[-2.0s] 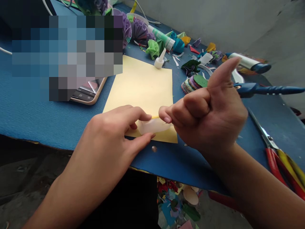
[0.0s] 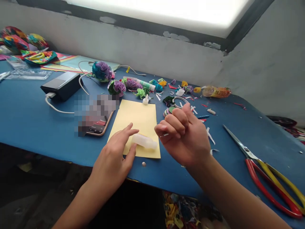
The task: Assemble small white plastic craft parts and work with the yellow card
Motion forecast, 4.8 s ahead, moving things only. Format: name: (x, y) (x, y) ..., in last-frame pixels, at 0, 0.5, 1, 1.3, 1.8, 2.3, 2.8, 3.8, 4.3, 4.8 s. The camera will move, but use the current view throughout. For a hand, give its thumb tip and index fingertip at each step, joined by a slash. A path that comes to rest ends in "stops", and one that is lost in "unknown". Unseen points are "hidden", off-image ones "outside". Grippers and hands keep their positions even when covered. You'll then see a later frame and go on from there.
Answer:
blue and silver drawing compass: (199, 118) (205, 120) (192, 116) (184, 113) (177, 111) (175, 111) (161, 113) stops
left hand: (136, 143)/(139, 131) (164, 148)/(164, 143) (146, 132)/(148, 133) (141, 137)/(149, 133) (143, 140)/(149, 138) (141, 143)/(145, 144) (143, 147)/(148, 149) (142, 149)/(144, 153) (138, 150)/(140, 156) (142, 154)/(145, 156)
right hand: (190, 100)/(188, 128) (200, 96)/(190, 126) (160, 120)/(155, 128) (161, 119)/(153, 128) (160, 120)/(153, 131) (154, 124)/(151, 134) (148, 127)/(148, 139) (147, 128)/(148, 139) (146, 129)/(147, 140) (147, 130)/(147, 142)

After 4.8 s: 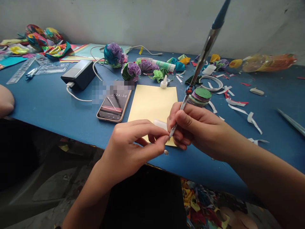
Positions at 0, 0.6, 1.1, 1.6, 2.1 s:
blue and silver drawing compass: (189, 90) (186, 93) (189, 93) (194, 84) (180, 96)
left hand: (165, 140)/(169, 142) (161, 141)/(167, 145) (166, 142)/(170, 142) (155, 132)/(164, 131) (164, 129)/(161, 131)
right hand: (174, 111)/(173, 126) (173, 114)/(171, 129) (176, 111)/(173, 128) (176, 98)/(176, 115) (191, 106)/(196, 110)

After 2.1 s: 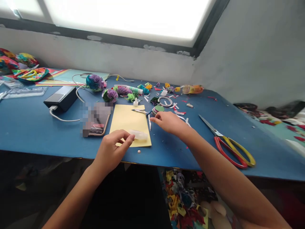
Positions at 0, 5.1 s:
small white glue bottle with yellow label: (139, 135) (123, 136)
left hand: (135, 135)/(135, 138) (132, 141)/(128, 139)

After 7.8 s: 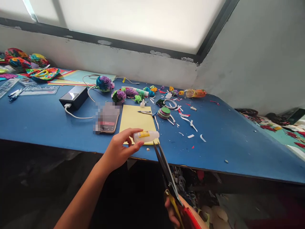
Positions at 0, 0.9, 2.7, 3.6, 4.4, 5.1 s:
small white glue bottle with yellow label: (146, 135) (149, 138) (152, 143) (150, 148) (151, 147) (148, 148)
left hand: (142, 143)/(143, 131) (144, 147)/(147, 135) (146, 151)/(151, 141) (146, 159)/(139, 160) (141, 152)/(138, 155) (137, 151)/(136, 153)

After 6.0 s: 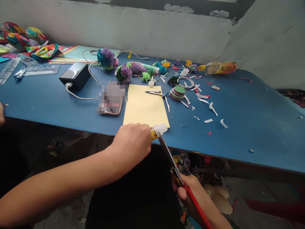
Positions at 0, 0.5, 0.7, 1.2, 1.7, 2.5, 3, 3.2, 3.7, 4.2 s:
small white glue bottle with yellow label: (157, 131) (159, 129) (167, 127) (164, 141) (157, 140) (158, 139) (162, 145) (162, 139) (163, 136) (162, 134)
large scissors with red and yellow handles: (175, 172) (182, 173) (185, 174) (181, 178) (176, 175) (180, 190) (182, 184) (179, 179) (179, 177) (181, 170)
left hand: (144, 136)/(142, 138) (140, 126)/(143, 132) (151, 129)/(148, 128) (155, 156)/(147, 152) (149, 153)/(144, 155) (140, 140)/(142, 140) (152, 156)/(147, 160) (150, 147)/(146, 152) (148, 141)/(146, 142) (153, 144)/(149, 145)

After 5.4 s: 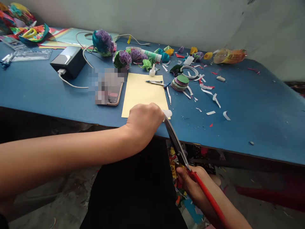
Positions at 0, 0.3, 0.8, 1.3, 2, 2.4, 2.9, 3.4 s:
small white glue bottle with yellow label: (166, 114) (174, 118) (169, 129) (169, 130) (164, 121) (164, 124) (164, 127) (162, 125)
large scissors with red and yellow handles: (181, 156) (187, 164) (181, 169) (183, 168) (180, 164) (180, 167) (180, 162) (175, 162)
left hand: (148, 113)/(149, 117) (158, 117)/(156, 114) (163, 141)/(151, 138) (166, 150)/(153, 148) (149, 121)/(149, 122) (154, 128)/(149, 129) (152, 134)/(148, 135) (143, 126)/(145, 129)
right hand: (175, 166)/(187, 186) (177, 173)/(185, 187) (175, 177)/(181, 182) (180, 183)/(183, 181) (174, 171)/(179, 184) (175, 175)/(179, 178) (175, 172)/(180, 174) (168, 169)/(176, 179)

